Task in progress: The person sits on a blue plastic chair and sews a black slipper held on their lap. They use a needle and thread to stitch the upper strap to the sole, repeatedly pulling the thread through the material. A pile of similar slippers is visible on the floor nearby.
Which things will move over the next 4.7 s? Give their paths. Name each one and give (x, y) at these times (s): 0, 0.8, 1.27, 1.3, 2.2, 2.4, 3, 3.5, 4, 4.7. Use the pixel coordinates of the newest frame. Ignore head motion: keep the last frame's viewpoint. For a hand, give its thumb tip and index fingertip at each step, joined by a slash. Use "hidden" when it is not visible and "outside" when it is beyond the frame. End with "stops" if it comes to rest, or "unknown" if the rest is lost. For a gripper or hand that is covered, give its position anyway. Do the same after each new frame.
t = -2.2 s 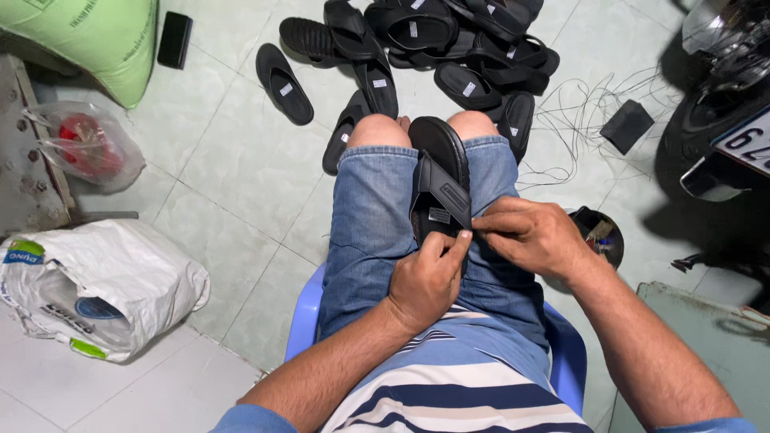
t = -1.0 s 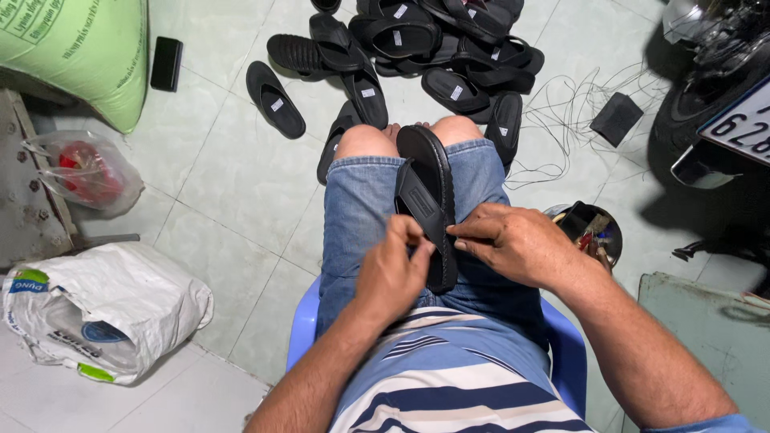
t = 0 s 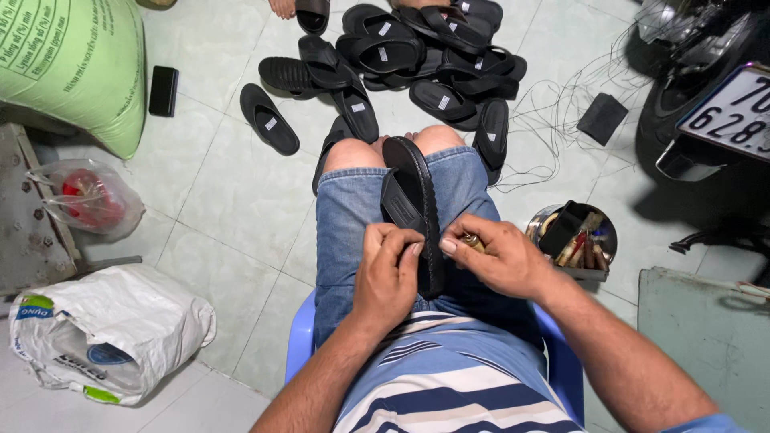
wooden-handled sewing awl: (472, 242) (682, 191) (647, 160) (659, 154) (473, 231) (472, 233) (435, 240) stops
left hand: (416, 245)/(421, 238) (411, 280)/(413, 270) (400, 284)/(409, 268) (397, 280)/(407, 260) (414, 262)/(405, 244) (409, 253)/(419, 237) (405, 267)/(396, 233) (416, 253)/(409, 247) (405, 258)/(410, 253) (408, 255)/(402, 239)
right hand: (446, 245)/(447, 247) (765, 123)/(715, 114) (594, 161)/(596, 138) (631, 141)/(642, 116) (445, 237)/(438, 231) (443, 237)/(438, 233) (441, 249)/(430, 237) (449, 242)/(431, 234) (440, 247)/(441, 242) (436, 245)/(431, 239)

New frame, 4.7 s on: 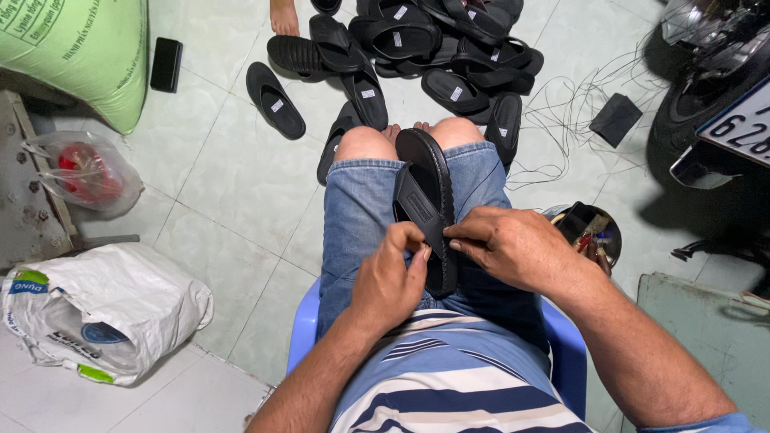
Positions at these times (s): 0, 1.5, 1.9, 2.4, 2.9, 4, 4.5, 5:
wooden-handled sewing awl: (455, 238) (462, 233) (466, 232) (517, 210) (487, 238) (478, 236) (488, 230) (500, 271)
left hand: (423, 252)/(419, 235) (426, 253)/(405, 236) (419, 247)/(403, 236) (407, 256)/(434, 232) (437, 239)/(439, 230) (413, 265)/(419, 257) (433, 262)/(424, 238) (312, 257)/(320, 263)
right hand: (452, 243)/(447, 236) (455, 239)/(450, 231) (457, 239)/(451, 233) (537, 220)/(497, 202) (458, 247)/(453, 239) (466, 240)/(471, 237) (458, 233)/(458, 229) (480, 282)/(472, 264)

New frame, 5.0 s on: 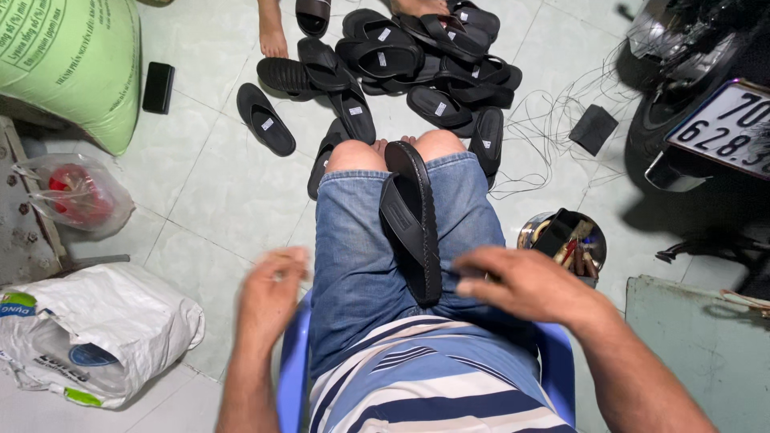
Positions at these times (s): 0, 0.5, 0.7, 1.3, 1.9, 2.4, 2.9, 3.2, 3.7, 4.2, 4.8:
wooden-handled sewing awl: (481, 275) (443, 242) (442, 240) (455, 237) (445, 241) (446, 241) (452, 240) (444, 242) (446, 238) (450, 236) (479, 220)
left hand: (301, 267)/(308, 273) (414, 260)/(402, 248) (418, 258)/(413, 252) (432, 264)/(443, 244) (380, 286)/(386, 277) (409, 250)/(397, 238) (405, 260)/(390, 241) (412, 260)/(393, 245) (424, 259)/(404, 247) (394, 249)/(376, 241) (391, 265)/(419, 229)
right hand: (462, 287)/(455, 271) (455, 247)/(435, 239) (459, 248)/(438, 237) (454, 242)/(444, 236) (443, 245)/(436, 238) (444, 246)/(437, 238) (465, 250)/(446, 238) (460, 250)/(441, 239) (458, 251)/(444, 241) (441, 241)/(440, 234) (500, 229)/(464, 216)

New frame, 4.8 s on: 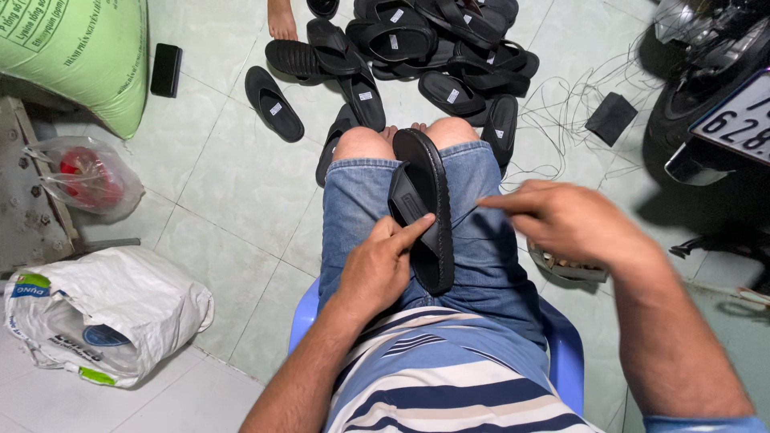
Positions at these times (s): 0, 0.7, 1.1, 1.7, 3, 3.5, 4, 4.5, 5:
wooden-handled sewing awl: (493, 209) (478, 237) (476, 237) (473, 237) (453, 229) (449, 229) (455, 235) (452, 237) (513, 206)
left hand: (401, 253)/(431, 217) (436, 248)/(437, 244) (436, 258)/(437, 255) (410, 259)/(416, 254) (309, 234)/(302, 220) (433, 246)/(425, 244) (400, 262)/(405, 255) (404, 242)/(394, 227) (418, 255)/(427, 224)
right hand: (515, 218)/(477, 204) (455, 240)/(464, 242) (500, 223)/(494, 216) (453, 240)/(453, 230) (469, 238)/(450, 227) (467, 241)/(453, 234) (458, 245)/(454, 239) (452, 243)/(446, 236) (528, 225)/(491, 198)

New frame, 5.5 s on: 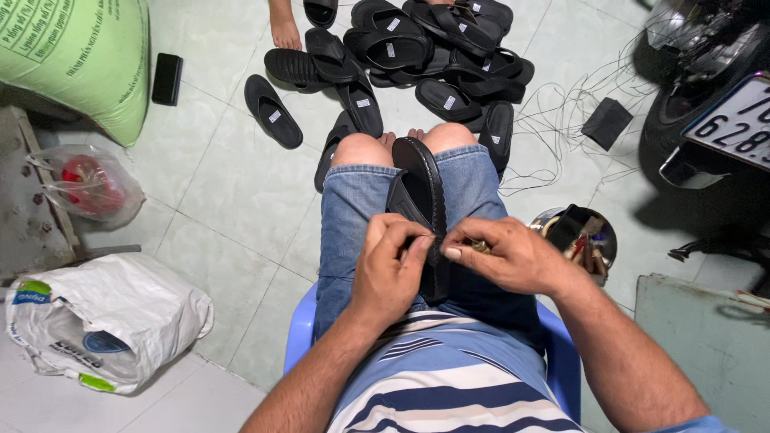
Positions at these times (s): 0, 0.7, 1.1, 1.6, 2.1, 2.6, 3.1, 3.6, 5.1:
wooden-handled sewing awl: (476, 245) (708, 181) (465, 233) (488, 238) (484, 285) (462, 238) (452, 233) (463, 232) (451, 237)
left hand: (429, 243)/(428, 237) (419, 278)/(413, 271) (400, 293)/(417, 294) (410, 258)/(411, 239) (381, 284)/(389, 281) (374, 251)/(361, 229) (423, 255)/(418, 252) (449, 270)/(451, 240) (414, 253)/(428, 224)
right hand: (451, 257)/(446, 252) outside/(736, 116) (445, 235)/(446, 226) (456, 233)/(447, 225) (470, 288)/(458, 274) (472, 253)/(457, 235) (470, 243)/(447, 234) (467, 238)/(453, 230) (453, 242)/(442, 233)

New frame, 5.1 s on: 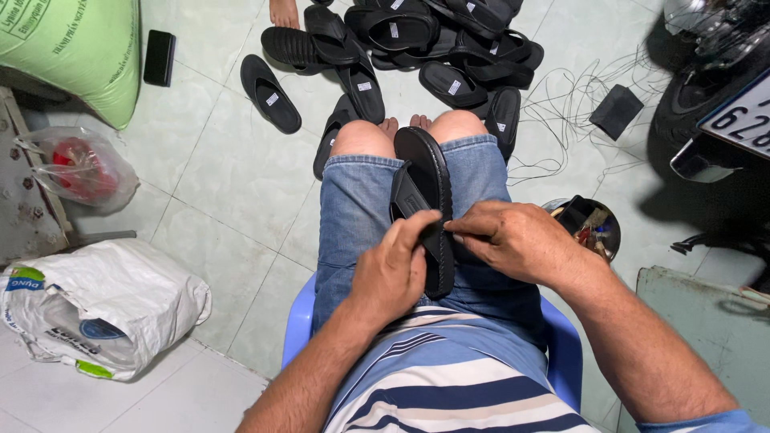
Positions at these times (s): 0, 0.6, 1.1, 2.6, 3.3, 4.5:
black flip-flop slipper: (423, 209) (422, 208) (424, 209) (418, 208) (453, 185) (442, 183)
wooden-handled sewing awl: (456, 232) (514, 242) (461, 241) (484, 221) (516, 232) (510, 231)
left hand: (418, 248)/(433, 219) (451, 244)/(450, 229) (436, 261)/(437, 252) (401, 248)/(412, 235) (463, 259)/(428, 206) (441, 253)/(414, 209)
right hand: (458, 237)/(447, 228) (498, 253)/(477, 213) (457, 248)/(464, 240) (454, 229)/(451, 222) (488, 240)/(482, 221) (488, 245)/(475, 209)

